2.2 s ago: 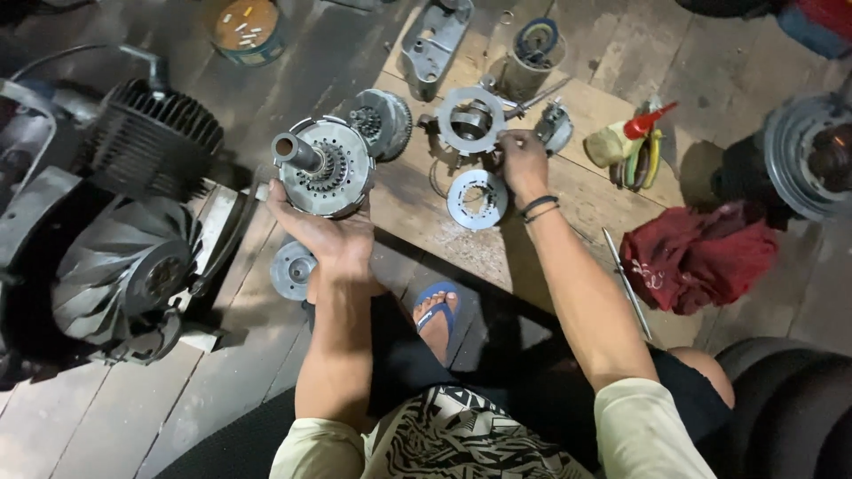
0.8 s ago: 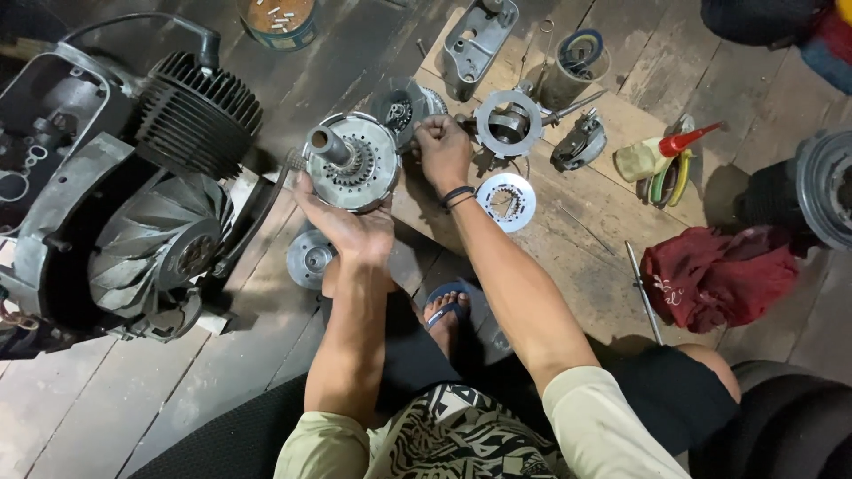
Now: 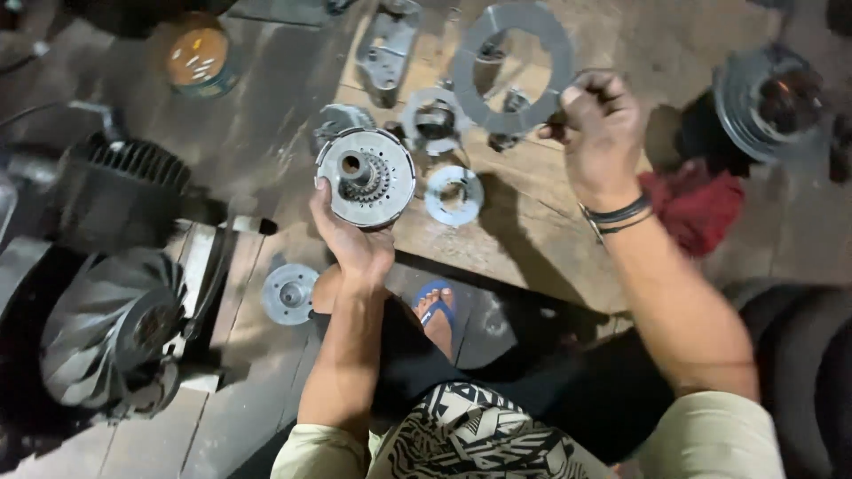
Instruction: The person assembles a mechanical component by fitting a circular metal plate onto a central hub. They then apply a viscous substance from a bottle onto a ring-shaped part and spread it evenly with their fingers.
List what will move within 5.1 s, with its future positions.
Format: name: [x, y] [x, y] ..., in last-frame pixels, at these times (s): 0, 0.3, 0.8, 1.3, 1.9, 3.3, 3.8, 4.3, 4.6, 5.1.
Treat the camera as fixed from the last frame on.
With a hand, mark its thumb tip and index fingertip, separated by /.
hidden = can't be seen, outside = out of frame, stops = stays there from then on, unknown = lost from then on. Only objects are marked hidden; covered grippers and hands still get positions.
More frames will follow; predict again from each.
metal clutch hub with geared shaft: [365, 177] [466, 178] [587, 187] [570, 196] [535, 202] [569, 224] stops
dark grey clutch friction ring: [513, 68] [637, 143] [741, 195] [708, 204] [703, 198] [706, 189] [698, 159] [609, 102] [605, 98] [634, 116]
oil squeeze bottle with red nozzle: [581, 118] [581, 118] [581, 118] [581, 118] [581, 118] [581, 118] [581, 118] [581, 118] [594, 115] [728, 133]
left hand: [324, 184]/[340, 160] [422, 172]/[447, 158] [571, 159]/[557, 162] [542, 166]/[546, 165] [514, 176]/[494, 179] [566, 204]/[542, 202] [606, 162]/[601, 148] [540, 110]/[539, 99] [538, 109]/[536, 99] [563, 118]/[557, 111]
right hand: [567, 94]/[578, 91] [668, 160]/[671, 163] [752, 210]/[751, 210] [721, 216]/[727, 202] [723, 209]/[723, 196] [717, 195]/[719, 183] [697, 170]/[700, 154] [610, 130]/[626, 114] [587, 129]/[609, 106] [771, 120]/[772, 99]

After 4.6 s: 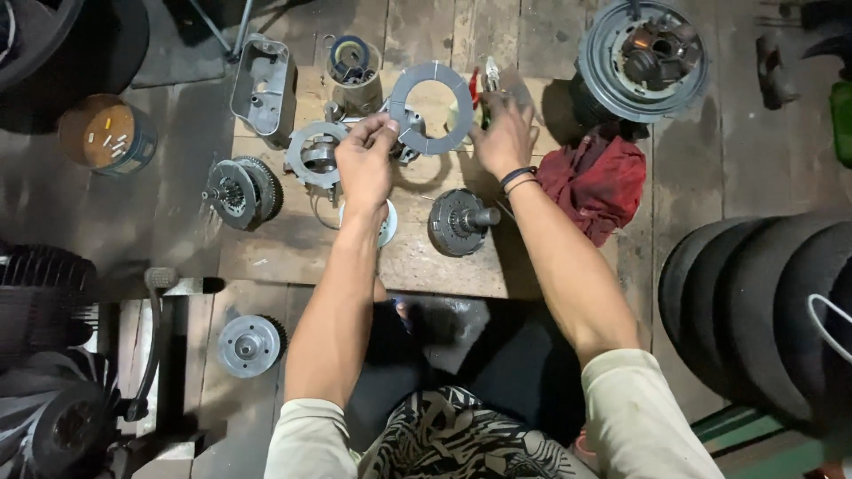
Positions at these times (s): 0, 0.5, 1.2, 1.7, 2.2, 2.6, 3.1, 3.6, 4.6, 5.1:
dark grey clutch friction ring: [430, 108] [454, 119] [465, 126] [487, 147] [496, 158] [503, 161] stops
oil squeeze bottle with red nozzle: [478, 109] [591, 107] [641, 103] [650, 106] [614, 112] [619, 114] [622, 119] [619, 122] stops
left hand: [395, 125]/[393, 115] [416, 129]/[414, 122] [425, 135]/[423, 127] [449, 151]/[446, 137] [457, 156]/[458, 147] [464, 159]/[464, 150] stops
right hand: [471, 126]/[488, 97] [612, 87]/[620, 63] [637, 113]/[670, 89] [686, 109]/[699, 78] [640, 112]/[669, 80] [640, 114]/[676, 67] [636, 125]/[686, 67] stops

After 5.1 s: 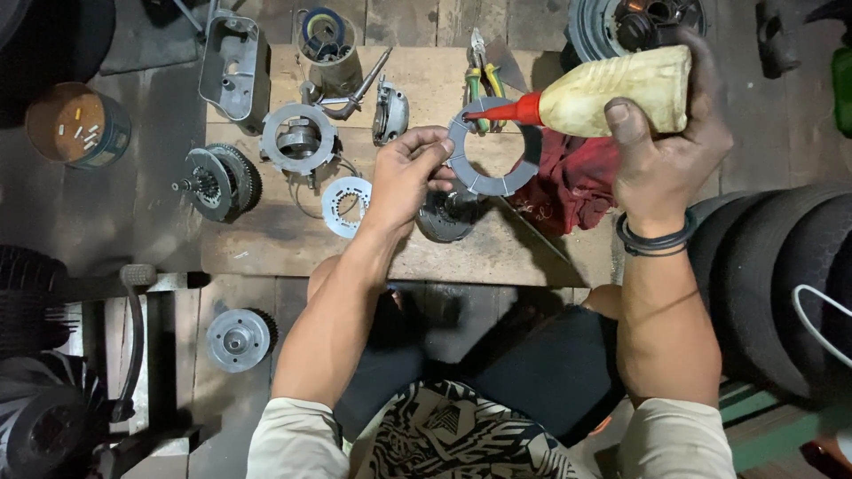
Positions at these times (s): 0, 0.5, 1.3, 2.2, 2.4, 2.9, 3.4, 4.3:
dark grey clutch friction ring: [494, 146] [493, 146] [479, 130] [456, 110] [455, 110] [463, 116] [477, 126] [477, 122]
oil squeeze bottle with red nozzle: [604, 96] [616, 91] [649, 89] [641, 112] [624, 120] [588, 129] [583, 121] [641, 54]
left hand: [450, 145]/[451, 137] [451, 145]/[449, 137] [436, 134]/[433, 125] [416, 122]/[410, 116] [415, 123]/[410, 117] [423, 127]/[417, 120] [434, 135]/[430, 126] [431, 136]/[427, 124]
right hand: [623, 103]/[683, 36] [635, 95]/[695, 32] [670, 96]/[740, 33] [665, 116]/[725, 54] [645, 124]/[698, 67] [610, 135]/[655, 70] [606, 127]/[647, 63] [680, 69]/[645, 50]

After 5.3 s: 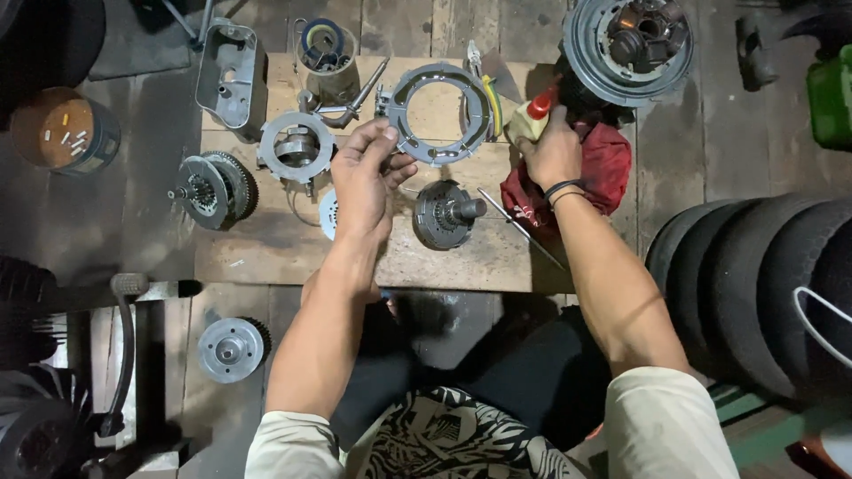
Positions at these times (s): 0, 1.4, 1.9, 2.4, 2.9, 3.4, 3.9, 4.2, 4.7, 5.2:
dark grey clutch friction ring: [439, 113] [468, 132] [467, 133] [466, 132] [467, 133] [464, 129] [464, 128] [458, 121] [453, 112] [452, 111]
left hand: [392, 131]/[393, 125] [415, 140]/[417, 135] [415, 142]/[417, 135] [414, 142]/[414, 134] [416, 142]/[416, 135] [413, 140]/[413, 134] [413, 141]/[413, 133] [410, 139]/[408, 132] [414, 143]/[408, 137] [416, 143]/[409, 138]
right hand: [523, 141]/[549, 122] [517, 197]/[537, 128] [498, 204]/[511, 137] [492, 220]/[496, 160] [491, 222]/[494, 161] [491, 215]/[503, 149] [477, 213]/[488, 148] [465, 219]/[481, 149] [458, 206]/[486, 140] [438, 217]/[460, 147]

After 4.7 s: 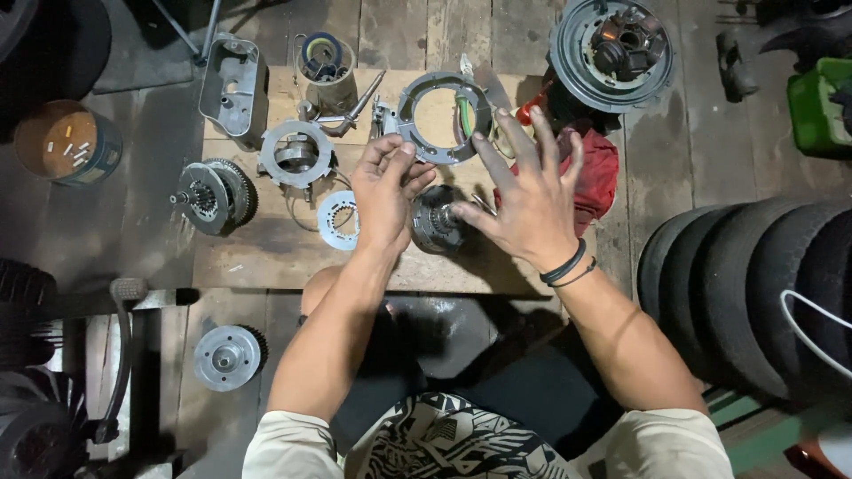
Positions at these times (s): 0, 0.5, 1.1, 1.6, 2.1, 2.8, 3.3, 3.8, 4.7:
dark grey clutch friction ring: [445, 117] [444, 116] [442, 116] [442, 116] [446, 124] [456, 130] [462, 134] [468, 138] [480, 149]
left hand: [408, 146]/[403, 141] [410, 147]/[404, 142] [413, 148]/[404, 145] [410, 149]/[404, 145] [406, 149]/[401, 145] [417, 155]/[412, 146] [422, 155]/[417, 148] [427, 159]/[421, 150] [438, 166]/[434, 157]
right hand: [451, 205]/[476, 142] [431, 216]/[452, 149] [432, 212]/[449, 147] [424, 218]/[432, 157] [464, 195]/[482, 132] [472, 188]/[493, 116] [471, 186]/[487, 114] [479, 182]/[496, 104] [473, 194]/[492, 114]

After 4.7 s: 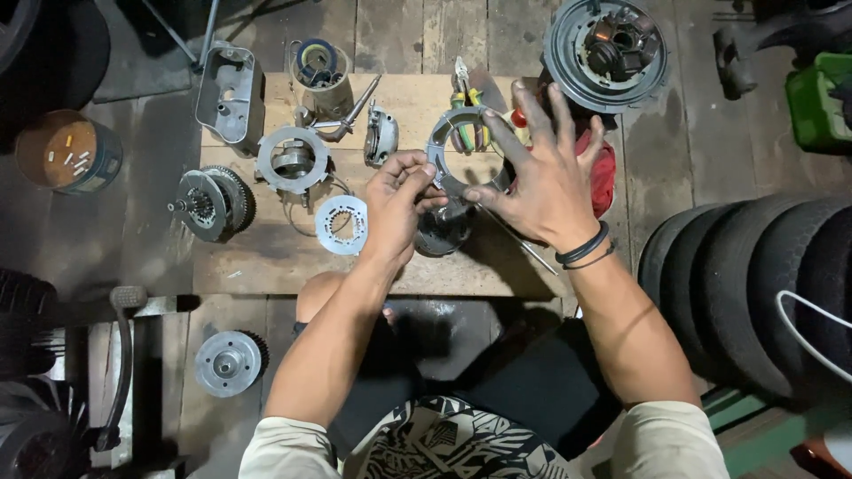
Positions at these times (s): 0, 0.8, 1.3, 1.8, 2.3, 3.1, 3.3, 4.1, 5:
right hand: [467, 198]/[485, 117] [455, 202]/[470, 117] [458, 200]/[469, 120] [453, 205]/[467, 119] [457, 202]/[471, 122] [452, 216]/[453, 139] [451, 215]/[452, 146] [469, 195]/[463, 144] [476, 209]/[464, 169]

